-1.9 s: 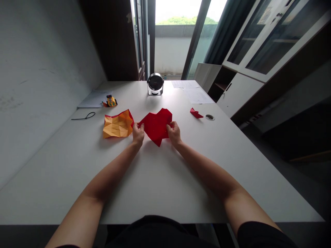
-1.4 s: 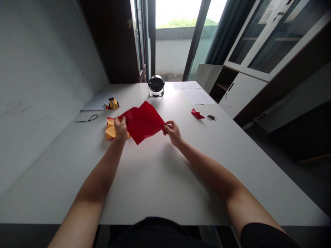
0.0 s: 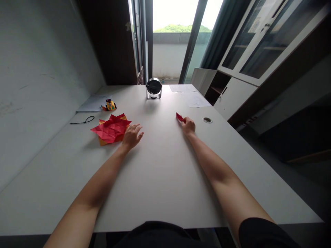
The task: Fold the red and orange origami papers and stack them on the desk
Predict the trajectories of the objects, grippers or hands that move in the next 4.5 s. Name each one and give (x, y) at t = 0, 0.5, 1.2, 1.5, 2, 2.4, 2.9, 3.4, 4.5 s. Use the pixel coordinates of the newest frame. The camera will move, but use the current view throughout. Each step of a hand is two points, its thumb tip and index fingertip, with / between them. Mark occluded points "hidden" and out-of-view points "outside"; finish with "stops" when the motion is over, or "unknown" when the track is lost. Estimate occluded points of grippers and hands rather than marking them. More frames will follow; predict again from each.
red origami paper: (180, 118) (147, 137) (147, 137) (148, 137) (147, 137) (148, 140) (152, 138) (146, 137) (147, 139)
left hand: (143, 132)/(143, 127) (142, 135)/(143, 135) (142, 137)/(144, 136) (143, 137)/(144, 138) (143, 132)/(142, 135) (145, 134)/(143, 137) (152, 138)/(153, 136) (148, 136)/(149, 135) (148, 136)/(148, 135)
right hand: (183, 122)/(182, 121) (155, 137)/(153, 137) (156, 138)/(153, 138) (153, 139)/(154, 139) (155, 137)/(153, 138) (158, 132)/(157, 133) (159, 129)/(160, 129) (157, 134)/(156, 134) (152, 139)/(148, 135)

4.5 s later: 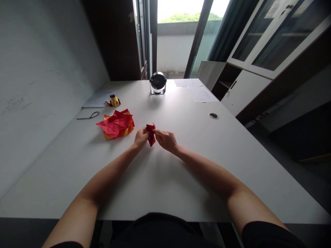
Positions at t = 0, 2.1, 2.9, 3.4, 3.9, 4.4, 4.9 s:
red origami paper: (151, 134) (154, 131) (157, 128) (152, 124) (152, 123) (118, 122) (118, 122)
right hand: (157, 135)/(152, 131) (162, 126)/(164, 129) (163, 126)/(165, 129) (171, 122)/(172, 125) (169, 121)/(170, 124) (164, 125)/(164, 127) (162, 126)/(163, 128)

